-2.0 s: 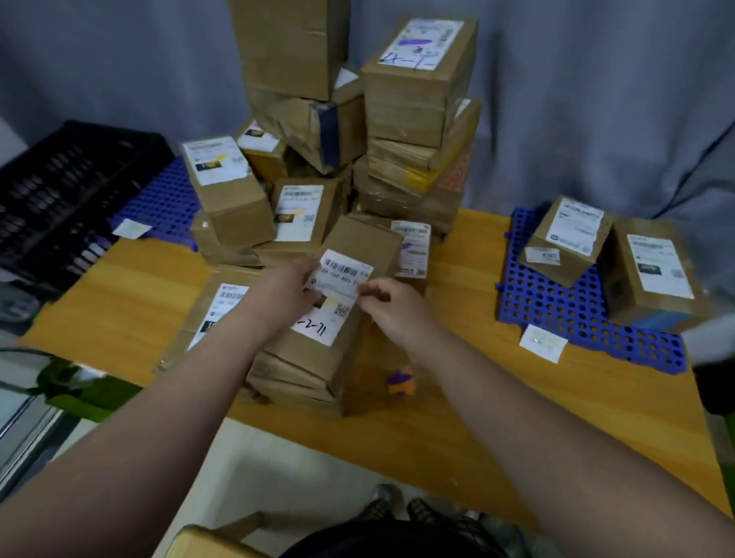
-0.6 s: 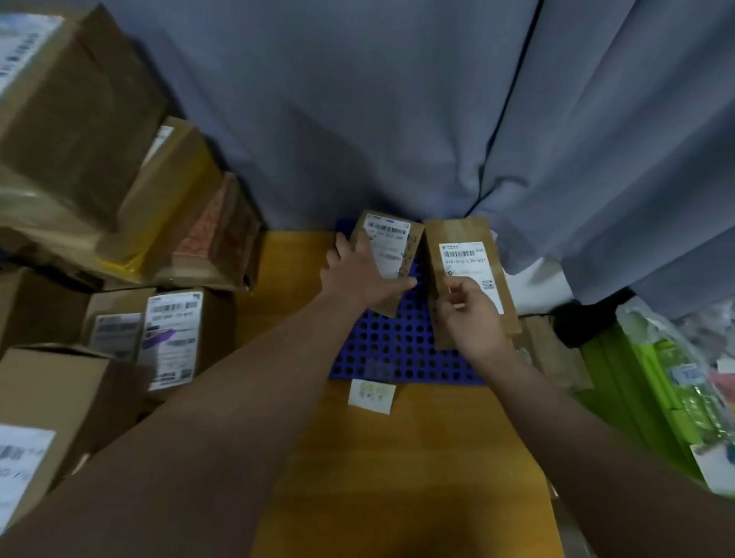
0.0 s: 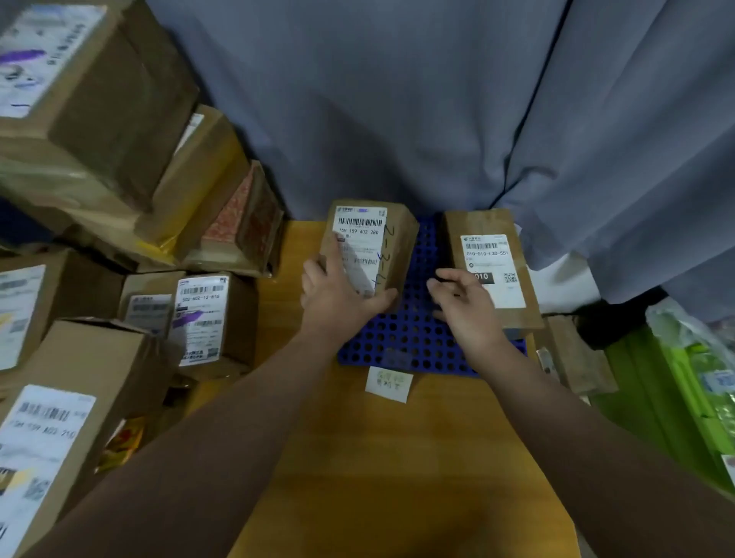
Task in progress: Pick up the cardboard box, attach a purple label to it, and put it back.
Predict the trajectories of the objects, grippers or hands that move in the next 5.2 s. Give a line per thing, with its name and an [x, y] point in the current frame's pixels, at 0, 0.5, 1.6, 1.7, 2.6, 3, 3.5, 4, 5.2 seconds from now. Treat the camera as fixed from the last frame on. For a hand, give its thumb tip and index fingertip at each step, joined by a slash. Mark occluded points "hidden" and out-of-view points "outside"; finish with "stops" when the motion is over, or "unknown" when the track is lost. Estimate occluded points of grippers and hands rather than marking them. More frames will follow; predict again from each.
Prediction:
small cardboard box with handwritten numbers: [370, 251] [285, 365] [302, 461] [303, 460] [268, 520] stops
pad of purple and orange sticky tabs: [228, 481] [228, 481] [240, 473] [237, 473] [203, 439] [205, 443] [178, 444] [164, 434] [183, 455]
left hand: [397, 290]/[328, 229] [237, 363]/[230, 325] [226, 490]/[222, 459] [232, 490]/[218, 458] [179, 453]/[208, 442] [182, 445]/[205, 456] [153, 437]/[176, 460] [126, 434]/[151, 450] [152, 454]/[159, 473]
right hand: [426, 281]/[433, 271] [316, 362]/[350, 323] [309, 465]/[341, 444] [307, 465]/[341, 445] [200, 466]/[215, 414] [211, 455]/[221, 404] [200, 434]/[182, 410] [201, 428]/[160, 400] [203, 455]/[188, 420]

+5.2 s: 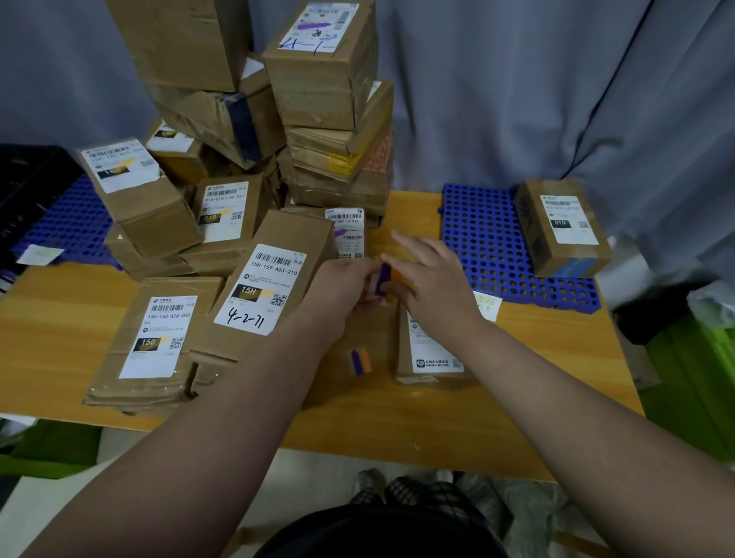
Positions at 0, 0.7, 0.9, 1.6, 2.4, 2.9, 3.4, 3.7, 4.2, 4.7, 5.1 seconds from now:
small cardboard box with handwritten numbers: [430, 346] [430, 346] [430, 346] [430, 346] [436, 334] [431, 335] [430, 335] [429, 335] [399, 217] [255, 184] [261, 197]
pad of purple and orange sticky tabs: [387, 277] [388, 266] [388, 270] [390, 263] [480, 321] [470, 355] stops
purple sticky label: hidden hidden hidden hidden hidden [454, 323] [424, 348] [425, 347] [395, 240] [243, 190] [234, 183]
left hand: [381, 262]/[387, 273] [380, 253]/[388, 258] [383, 257]/[388, 264] [383, 255]/[393, 257] [419, 308]/[406, 302] [418, 341]/[395, 329] [408, 337]/[394, 329] [410, 336]/[393, 328] [394, 242]/[350, 198] [236, 201]/[213, 193] [239, 177]/[229, 152]
right hand: [392, 287]/[387, 259] [399, 268]/[386, 257] [389, 276]/[390, 265] [399, 262]/[397, 265] [494, 307]/[495, 310] [469, 316]/[460, 323] [429, 340]/[439, 342] [437, 336]/[451, 337] [413, 244]/[423, 236] [270, 185]/[269, 153] [258, 166]/[270, 147]

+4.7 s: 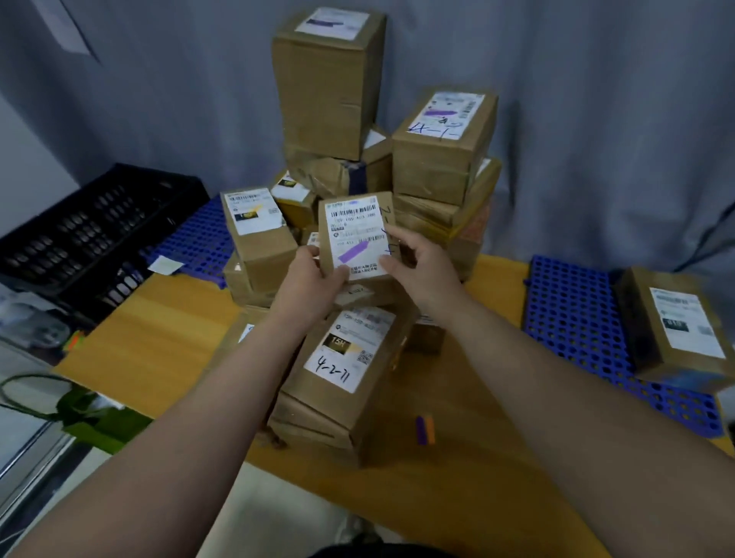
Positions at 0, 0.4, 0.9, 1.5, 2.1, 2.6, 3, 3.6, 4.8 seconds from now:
small cardboard box with handwritten numbers: [359, 242] [360, 252] [339, 253] stops
cardboard box with 010 label and blue tape: [675, 329] [675, 329] [675, 329] [684, 319] [629, 297] [534, 336] [500, 392] [493, 412] [512, 424]
pad of purple and orange sticky tabs: [546, 454] [546, 454] [546, 454] [546, 454] [546, 454] [546, 454] [546, 454] [549, 456] [501, 317]
purple sticky label: [354, 251] [346, 242] [339, 245] stops
left hand: [348, 262]/[327, 250] [354, 240]/[348, 216] [551, 286]/[544, 264] [605, 351]/[590, 336] [608, 348]/[564, 336] [519, 368]/[487, 335] [483, 404]/[459, 388] [473, 420]/[453, 387] [492, 309]/[503, 310]
right hand: [381, 253]/[384, 222] [372, 233]/[383, 214] [587, 305]/[573, 300] [646, 358]/[701, 343] [610, 368]/[662, 346] [569, 369]/[595, 357] [562, 417]/[559, 415] [539, 462]/[578, 438] [509, 314]/[509, 286]

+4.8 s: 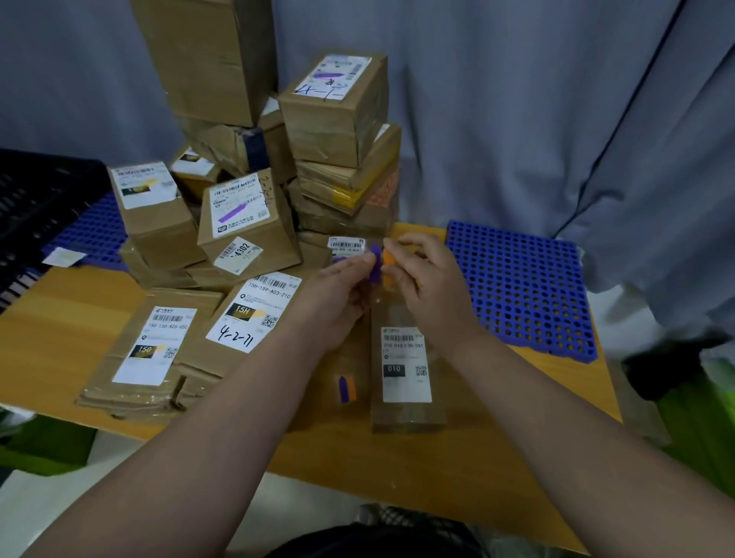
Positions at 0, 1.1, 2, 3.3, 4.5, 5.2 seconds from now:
cardboard box with 010 label and blue tape: [405, 362] [405, 362] [405, 362] [411, 363] [408, 354] [476, 273]
pad of purple and orange sticky tabs: [380, 263] [385, 298] [400, 320] [527, 417] stops
orange sticky label: hidden hidden [417, 304] [459, 378] [397, 355] [475, 268]
left hand: [374, 258]/[385, 259] [390, 287]/[387, 289] [405, 319]/[405, 310] [405, 368]/[396, 352] [392, 353]/[377, 340] [467, 276]/[453, 258]
right hand: [388, 260]/[389, 235] [395, 299]/[398, 288] [424, 304]/[421, 307] [470, 370]/[469, 378] [411, 347]/[423, 352] [477, 303]/[484, 266]

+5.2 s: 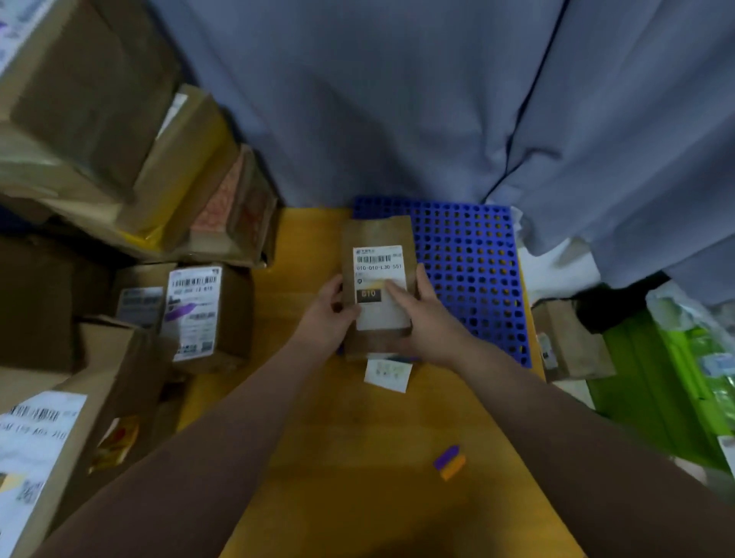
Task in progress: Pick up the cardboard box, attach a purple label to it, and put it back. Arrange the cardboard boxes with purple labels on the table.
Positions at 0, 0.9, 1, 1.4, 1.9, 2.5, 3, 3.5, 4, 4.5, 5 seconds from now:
small cardboard box with handwritten numbers: [40, 311] [40, 311] [40, 311] [40, 311] [40, 311] [40, 311] [17, 296] outside outside stops
cardboard box with 010 label and blue tape: [380, 285] [378, 230] [378, 230] [377, 229] [373, 236] stops
narrow cardboard box with 150 label: outside outside outside outside outside outside outside outside outside [361, 241] [451, 274]
orange sticky label: [374, 284] [372, 228] stops
left hand: [360, 303]/[345, 273] [353, 237]/[345, 237] [352, 238]/[342, 240] [331, 230]/[322, 245] [199, 234]/[194, 210] outside outside outside outside [231, 309]/[236, 266] [367, 297]/[354, 260]
right hand: [375, 343]/[387, 278] [380, 246]/[390, 216] [381, 246]/[390, 216] [378, 239]/[391, 221] [258, 249]/[257, 219] outside outside outside outside [362, 316]/[403, 287] [471, 284]/[490, 279]

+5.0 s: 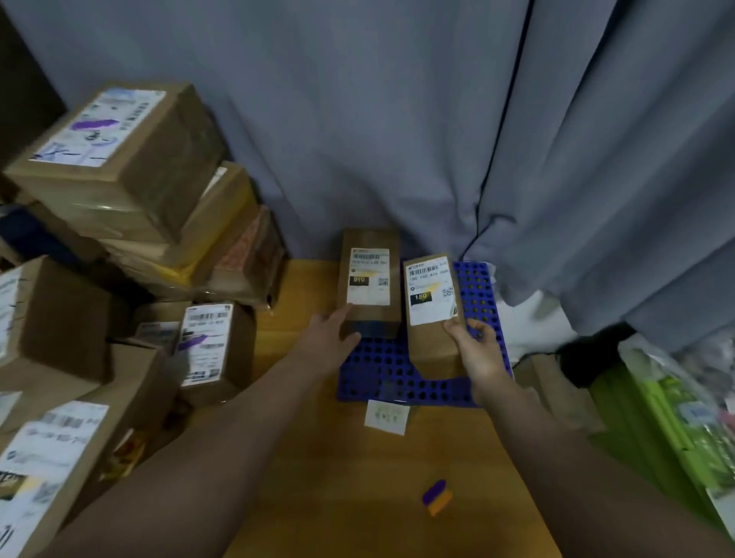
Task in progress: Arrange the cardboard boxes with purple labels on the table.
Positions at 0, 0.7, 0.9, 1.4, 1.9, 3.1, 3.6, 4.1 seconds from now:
narrow cardboard box with 150 label: [433, 313] [419, 273] [426, 274] [426, 272] [419, 272] stops
left hand: [360, 329]/[350, 299] [365, 301]/[336, 301] [372, 300]/[342, 302] [366, 290]/[340, 284] [255, 271]/[253, 244] outside outside outside
right hand: [449, 320]/[466, 318] [435, 277]/[443, 274] [435, 283]/[449, 290] [429, 284]/[453, 283] [267, 293]/[261, 280] outside outside outside

